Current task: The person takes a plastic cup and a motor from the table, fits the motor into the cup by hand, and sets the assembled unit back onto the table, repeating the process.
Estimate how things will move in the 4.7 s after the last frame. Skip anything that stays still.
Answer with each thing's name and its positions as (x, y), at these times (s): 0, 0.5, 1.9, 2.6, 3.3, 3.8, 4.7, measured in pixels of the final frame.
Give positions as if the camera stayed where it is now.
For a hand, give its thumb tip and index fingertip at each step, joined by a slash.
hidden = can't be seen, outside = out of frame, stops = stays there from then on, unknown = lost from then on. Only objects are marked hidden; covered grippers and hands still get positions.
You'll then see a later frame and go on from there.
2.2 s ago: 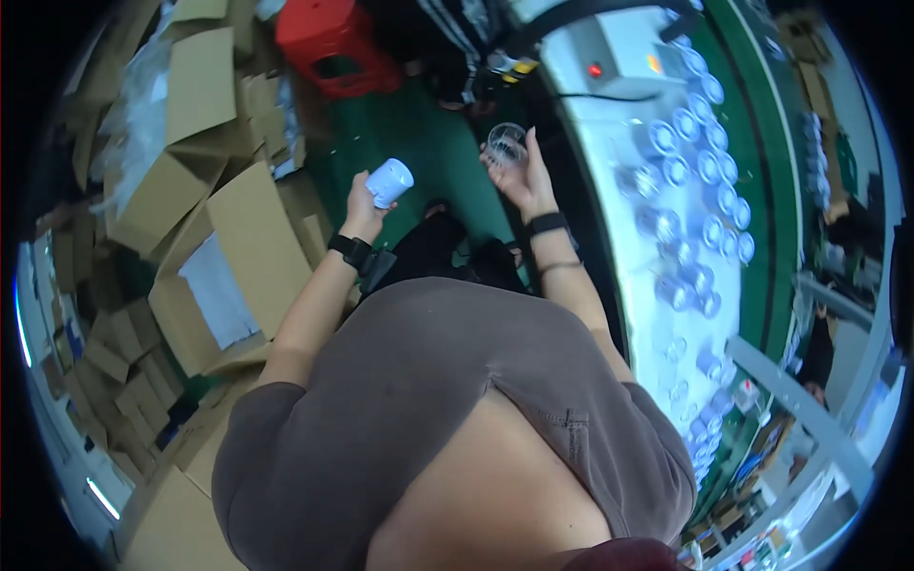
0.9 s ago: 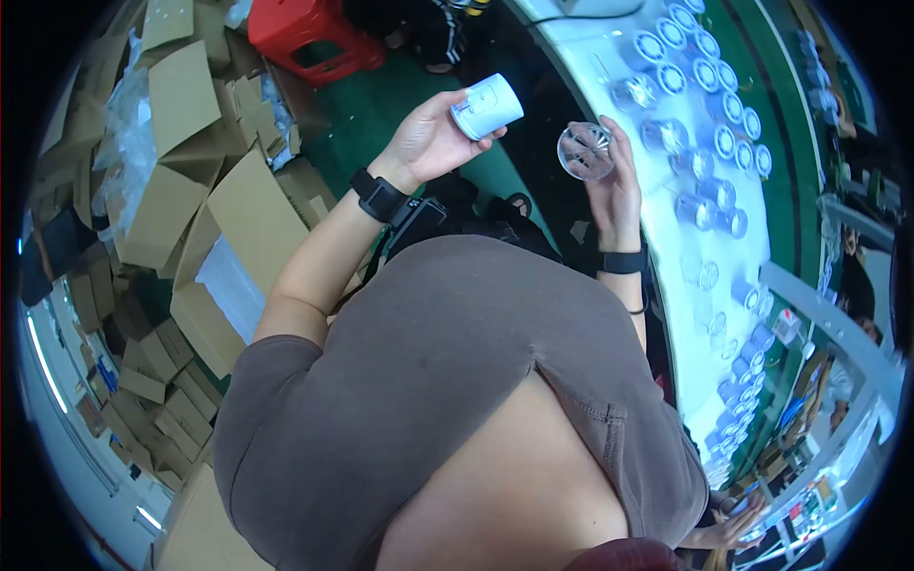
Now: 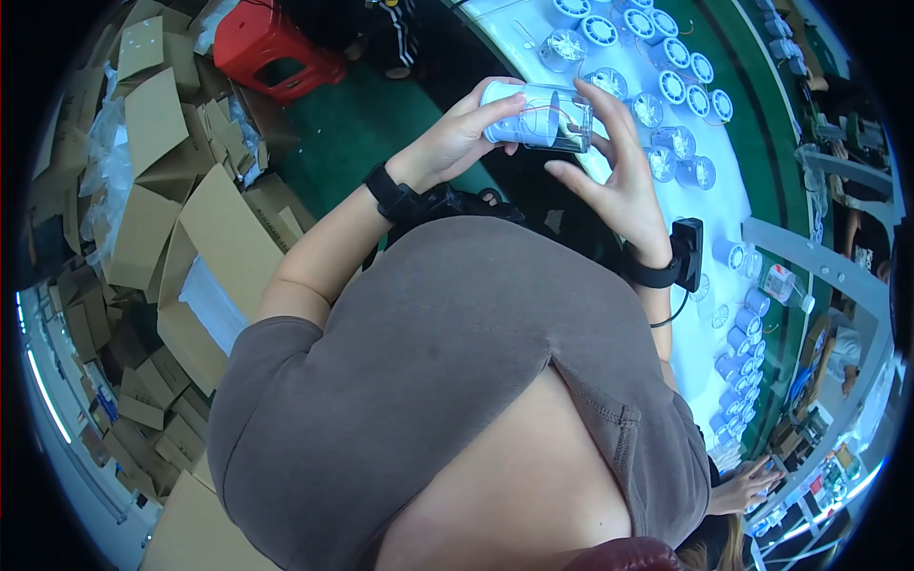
white cylindrical fan motor: (520, 116) (545, 118) (562, 153) (711, 188) stops
clear plastic cup: (558, 118) (560, 121) (568, 158) (713, 186) stops
white cylindrical fan motor: (728, 254) (728, 254) (728, 254) (710, 242) (684, 227) (494, 146) (396, 49)
left hand: (515, 93)/(528, 91) (508, 65)/(551, 88) (542, 95)/(581, 86) (516, 102)/(525, 118) (599, 154)/(599, 155) (471, 90)/(502, 107) (380, 35)/(384, 37)
right hand: (559, 154)/(582, 86) (560, 160)/(589, 93) (549, 190)/(590, 137) (710, 202)/(734, 185) (688, 230)/(700, 202) (552, 132)/(557, 53) (647, 154)/(647, 142)

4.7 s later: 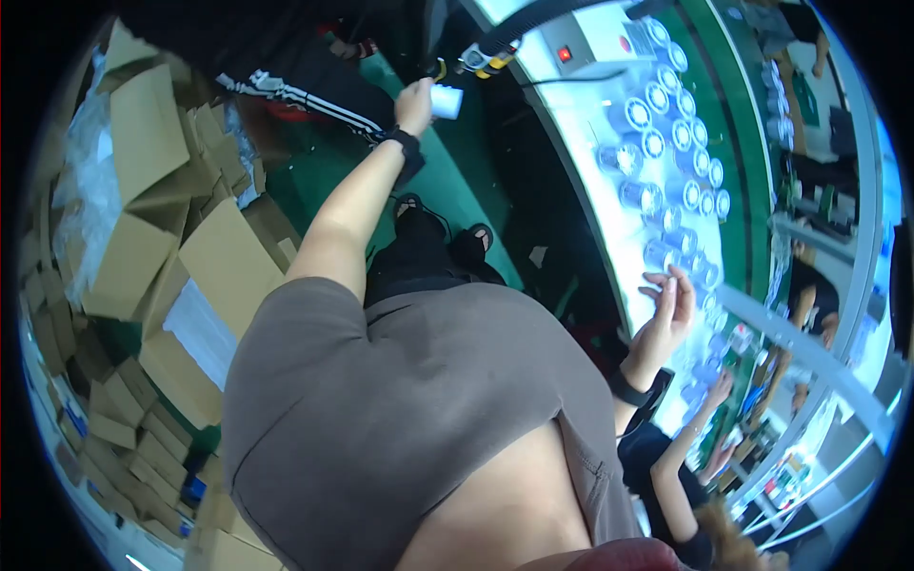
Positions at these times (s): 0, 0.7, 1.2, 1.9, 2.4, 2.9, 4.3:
white cylindrical fan motor: (444, 101) (449, 173) (419, 211) (300, 229) (305, 203) (409, 165) (545, 219)
clear plastic cup: hidden (654, 294) (542, 194) (459, 91) (439, 129) (491, 169) (542, 190)
left hand: (429, 83)/(429, 82) (405, 142)/(419, 148) (376, 170)/(413, 175) (283, 221)/(305, 214) (305, 196)/(315, 183) (433, 150)/(415, 127) (500, 154)/(528, 154)
right hand: (672, 283)/(672, 269) (656, 292)/(674, 295) (573, 186)/(537, 173) (463, 90)/(439, 90) (451, 105)/(437, 110) (493, 170)/(496, 147) (547, 233)/(564, 173)

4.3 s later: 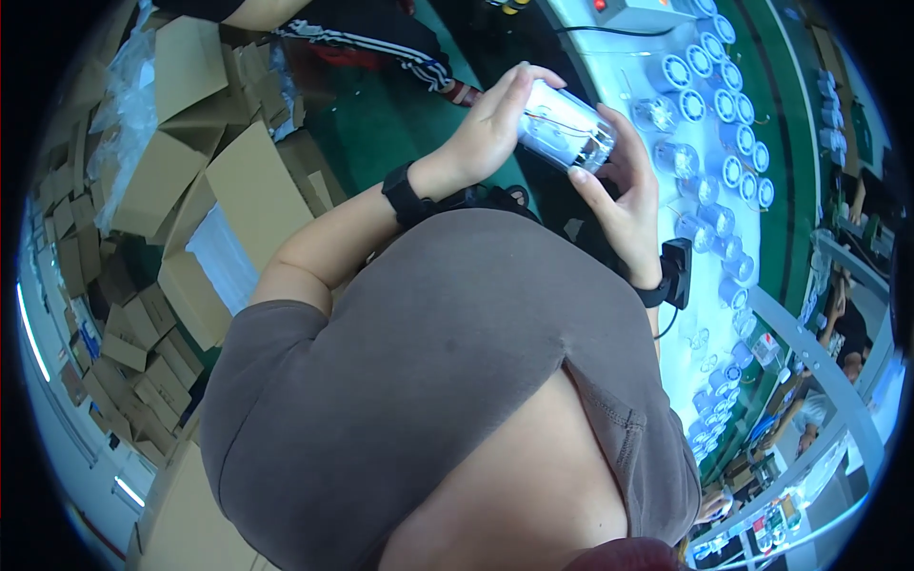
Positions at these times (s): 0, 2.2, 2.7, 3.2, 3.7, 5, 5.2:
white cylindrical fan motor: (557, 126) (547, 171) (555, 158) (552, 162) (644, 216) (745, 234) (745, 234)
clear plastic cup: (574, 134) (553, 176) (559, 162) (556, 165) (648, 220) (747, 235) (747, 235)
white cylindrical fan motor: (733, 293) (733, 293) (733, 293) (733, 293) (733, 293) (725, 311) (645, 242)
left hand: (522, 74)/(558, 86) (529, 109)/(560, 125) (527, 104)/(565, 113) (529, 117)/(571, 109) (605, 143)/(615, 153) (659, 220)/(655, 234) (667, 220)/(666, 255)
right hand: (571, 173)/(598, 111) (563, 199)/(586, 153) (547, 196)/(582, 126) (542, 196)/(575, 132) (633, 235)/(661, 207) (744, 316)/(734, 285) (673, 243)/(641, 220)

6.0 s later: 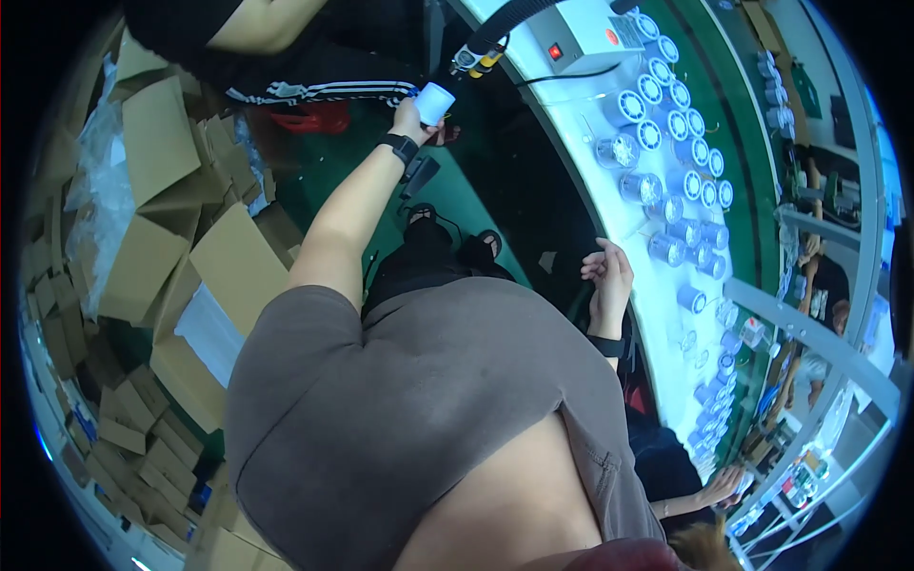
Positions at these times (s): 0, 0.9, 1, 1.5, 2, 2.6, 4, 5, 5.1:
white cylindrical fan motor: (433, 103) (448, 174) (462, 175) (436, 205) (341, 242) (337, 251) (505, 207) (539, 214) (547, 219)
clear plastic cup: (687, 340) (684, 339) (687, 336) (558, 207) (459, 118) (446, 111) (556, 223) (572, 231) (569, 235)
left hand: (416, 98)/(433, 101) (451, 162)/(468, 171) (469, 160)/(487, 169) (443, 173)/(486, 178) (300, 226)/(335, 212) (304, 228)/(335, 221) (526, 206)/(512, 186) (530, 206)/(545, 182) (539, 206)/(551, 183)
right hand: (610, 245)/(598, 238) (681, 329)/(693, 337) (694, 333)/(691, 332) (597, 216)/(565, 196) (471, 108)/(451, 112) (460, 91)/(444, 100) (549, 248)/(568, 200) (582, 258)/(585, 203) (581, 254)/(589, 201)

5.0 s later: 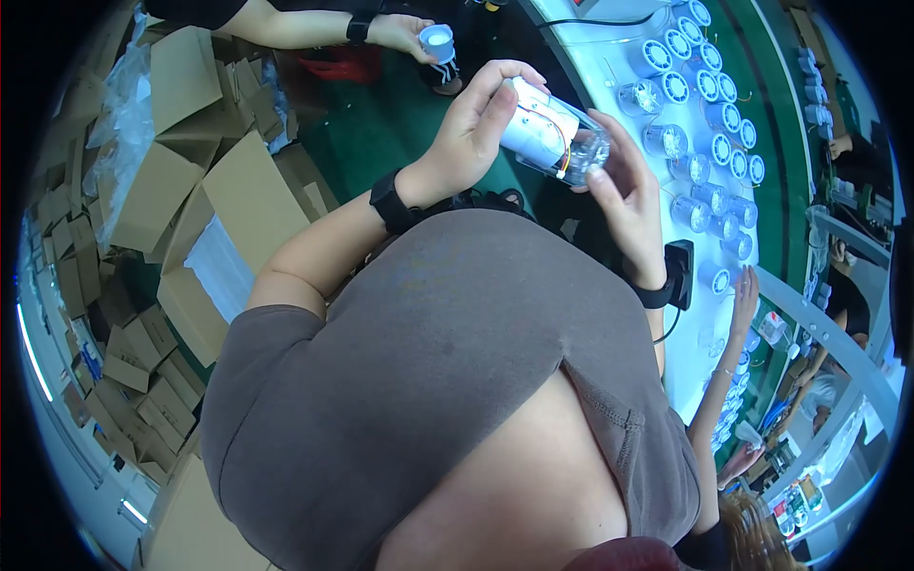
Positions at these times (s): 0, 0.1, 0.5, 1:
white cylindrical fan motor: (537, 126) (546, 132) (554, 130) (560, 136)
left hand: (517, 98)/(541, 86) (527, 99)/(548, 88) (526, 83)/(552, 81) (526, 100)/(572, 86)
right hand: (581, 172)/(590, 121) (581, 169)/(595, 120) (565, 175)/(592, 119) (560, 184)/(596, 121)

